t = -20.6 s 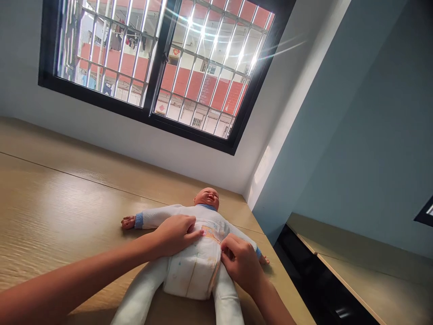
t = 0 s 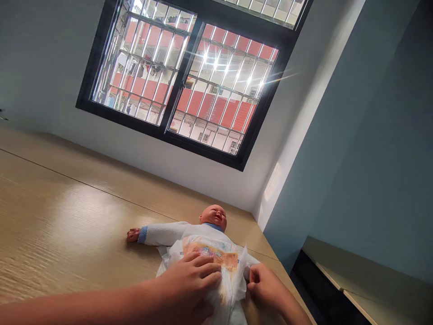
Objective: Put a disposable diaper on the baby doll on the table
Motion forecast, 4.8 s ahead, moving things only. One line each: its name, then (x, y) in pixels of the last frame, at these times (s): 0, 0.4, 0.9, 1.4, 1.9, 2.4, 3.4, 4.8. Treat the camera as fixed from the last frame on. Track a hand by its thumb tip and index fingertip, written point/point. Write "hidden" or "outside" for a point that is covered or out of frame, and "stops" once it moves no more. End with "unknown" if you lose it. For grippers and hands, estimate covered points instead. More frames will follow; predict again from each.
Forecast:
white disposable diaper with colorful print: (206, 273) (206, 274) (198, 271) (195, 276) (201, 276) (198, 275) (197, 274) (196, 289)
left hand: (212, 320)/(223, 293) (212, 317)/(223, 290) (216, 291)/(210, 287) (213, 289)/(208, 292) (215, 293)/(208, 295) (216, 294)/(209, 295) (215, 291)/(210, 293) (231, 282)/(233, 291)
right hand: (246, 291)/(252, 288) (229, 283)/(228, 273) (232, 267)/(229, 266) (240, 279)/(236, 275) (234, 284)/(227, 284) (235, 302)/(237, 295) (235, 299)/(233, 287) (245, 292)/(243, 278)

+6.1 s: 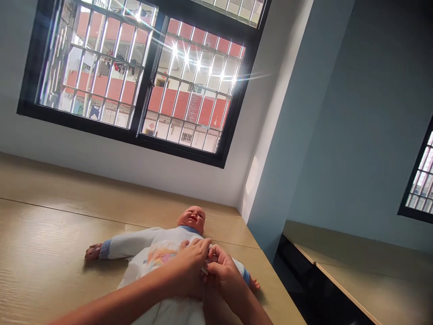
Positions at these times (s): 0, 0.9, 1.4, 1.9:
white disposable diaper with colorful print: (166, 285) (169, 294) (170, 299) (175, 297)
left hand: (203, 290)/(212, 257) (170, 243)/(178, 238) (175, 268)/(174, 253) (179, 253)/(169, 265)
right hand: (204, 267)/(210, 260) (210, 257)/(210, 258) (195, 263)/(191, 271) (176, 264)/(170, 266)

